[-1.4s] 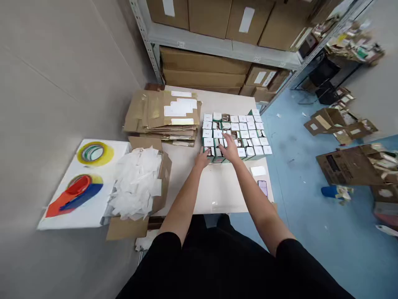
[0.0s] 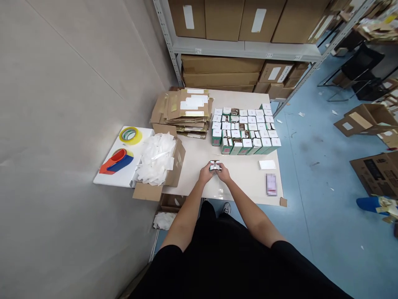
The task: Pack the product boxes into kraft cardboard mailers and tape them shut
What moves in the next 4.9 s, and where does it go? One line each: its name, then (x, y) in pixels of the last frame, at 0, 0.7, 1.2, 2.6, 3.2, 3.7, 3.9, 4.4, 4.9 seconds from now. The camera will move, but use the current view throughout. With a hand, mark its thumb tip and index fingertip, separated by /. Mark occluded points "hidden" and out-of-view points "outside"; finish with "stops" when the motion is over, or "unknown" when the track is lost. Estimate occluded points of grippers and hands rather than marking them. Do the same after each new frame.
small green and white product box: (215, 167) (207, 167) (205, 169) (202, 172) stops
cream tumbler with metal rim: hidden hidden (206, 167) (206, 150) (204, 147) (209, 142) (212, 139) (211, 140) (209, 141)
left hand: (213, 171)/(214, 164) (202, 168)/(204, 159) (203, 174)/(206, 162) (197, 157)/(194, 144) (209, 148)/(187, 108) (213, 139)/(191, 103) (214, 137)/(191, 102) (213, 135)/(195, 106) (213, 135)/(195, 108)
right hand: (216, 170)/(216, 164) (210, 169)/(212, 164) (212, 168)/(211, 164) (207, 140)/(212, 132) (207, 157)/(206, 128) (208, 159)/(221, 125) (208, 156)/(228, 124) (208, 160)/(224, 127) (208, 159)/(222, 128)

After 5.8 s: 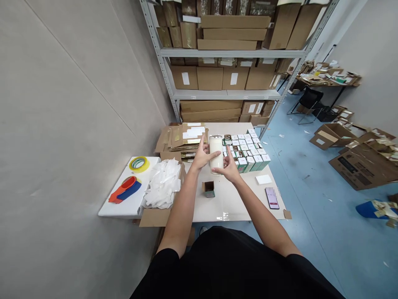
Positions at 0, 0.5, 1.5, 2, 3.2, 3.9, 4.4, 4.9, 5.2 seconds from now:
small green and white product box: (210, 189) (210, 189) (210, 189) (210, 189) (210, 188) (206, 181) stops
cream tumbler with metal rim: (216, 154) (214, 156) (211, 160) (207, 173) (210, 185) hidden hidden hidden hidden
left hand: (219, 152)/(204, 134) (216, 151)/(204, 136) (208, 147)/(207, 143) (208, 163)/(205, 160) (205, 183)/(204, 182) (204, 180)/(202, 178) (201, 177)/(199, 174) (188, 180)/(185, 175) (158, 190)/(155, 183)
right hand: (213, 169)/(229, 146) (213, 170)/(225, 147) (209, 173)/(220, 152) (213, 183)/(217, 168) (215, 184)/(217, 187) (207, 179)/(209, 179) (208, 179)/(210, 175) (210, 176)/(209, 170) (177, 180)/(173, 171)

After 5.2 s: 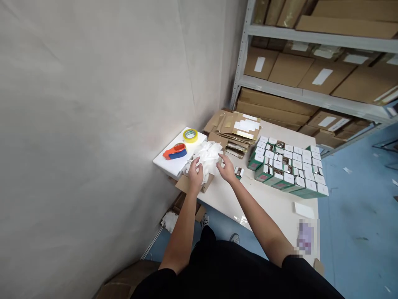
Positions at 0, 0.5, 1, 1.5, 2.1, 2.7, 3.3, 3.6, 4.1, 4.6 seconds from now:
orange and blue tape dispenser: (175, 151) (174, 153) (182, 151) (260, 176) (287, 224) stops
kraft cardboard mailer with white labels: (241, 125) (241, 125) (241, 125) (241, 125) (241, 125) (241, 125) (241, 125) (238, 126) (240, 126) (246, 117)
left hand: (200, 164)/(200, 157) (150, 167)/(150, 161) (149, 163)/(149, 158) (232, 159)/(233, 154) (257, 181)/(254, 177) (248, 158)/(247, 152) (232, 128)/(229, 123) (225, 129)/(223, 126) (225, 128)/(224, 125) (227, 119)/(225, 117)
right hand: (218, 163)/(217, 154) (179, 158)/(177, 152) (187, 155)/(186, 154) (260, 183)/(259, 181) (286, 226)/(284, 225) (274, 172)/(276, 164) (243, 135)/(246, 128) (232, 139)/(234, 133) (233, 139)/(236, 134) (257, 127)/(264, 125)

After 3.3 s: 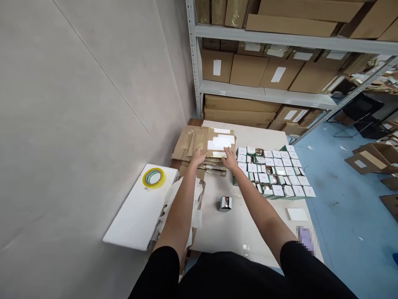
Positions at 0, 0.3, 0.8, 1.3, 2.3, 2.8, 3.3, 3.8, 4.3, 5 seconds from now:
kraft cardboard mailer with white labels: (215, 143) (213, 144) (216, 145) (220, 136) (268, 201) (256, 227) (254, 230) (255, 231) (256, 229) (249, 222)
left hand: (208, 154)/(203, 147) (200, 153)/(197, 150) (200, 153)/(198, 149) (199, 148)/(196, 144) (248, 206)/(242, 194) (243, 236)/(238, 223) (246, 228)/(242, 215) (241, 223)/(244, 214) (245, 223)/(244, 219) (241, 218)/(232, 207)
right hand: (223, 158)/(223, 148) (211, 163)/(211, 154) (212, 163)/(214, 154) (235, 146)/(241, 140) unknown

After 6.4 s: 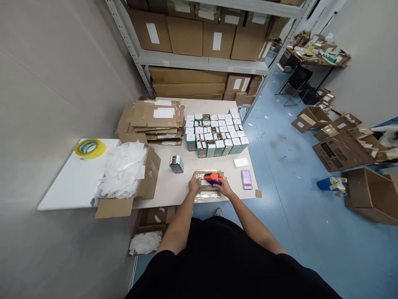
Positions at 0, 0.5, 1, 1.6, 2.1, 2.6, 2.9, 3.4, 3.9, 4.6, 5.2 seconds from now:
orange and blue tape dispenser: (213, 179) (215, 180) (215, 179) (215, 180) (211, 179) (211, 178) (211, 177) (220, 176) (243, 178) (228, 182) (239, 181)
left hand: (201, 178)/(196, 172) (208, 167)/(209, 174) (206, 171)/(205, 169) (189, 176)/(189, 174) (188, 181)/(188, 179) unknown
right hand: (213, 184)/(215, 183) (214, 186)/(215, 185) (215, 185)/(214, 180) (215, 180)/(218, 180) (212, 178)/(215, 178) (211, 177)/(215, 177) (210, 177)/(215, 176) (219, 177)/(224, 176) (242, 178)/(246, 177) (227, 183)/(229, 182) (224, 178)/(225, 179)

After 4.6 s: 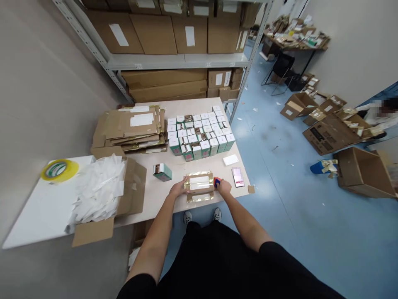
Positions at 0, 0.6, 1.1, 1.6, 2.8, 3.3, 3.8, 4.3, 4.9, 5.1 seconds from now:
orange and blue tape dispenser: (218, 183) (229, 180) (229, 180) (229, 180) (229, 180) (229, 180) (229, 180) (229, 180) (229, 180) hidden
kraft cardboard mailer with white labels: (200, 184) (201, 183) (200, 185) (196, 173) (201, 182) (199, 184) (199, 180) (194, 189) (146, 225) (141, 225)
left hand: (189, 191)/(188, 176) (195, 182)/(188, 176) (190, 182)/(184, 178) (186, 177)/(182, 176) (193, 178)/(197, 175) (195, 198)/(192, 187) (193, 192)/(195, 193) (190, 204)/(190, 202) (155, 240)/(155, 239) (150, 238)/(152, 237)
right hand: (218, 184)/(220, 182) (214, 179)/(216, 179) (212, 181)/(214, 179) (212, 174)/(214, 176) (214, 177)/(218, 172) (218, 180)/(220, 170) (213, 174)/(211, 167) (197, 171)/(194, 164) (125, 200)/(118, 185) (120, 198)/(110, 183)

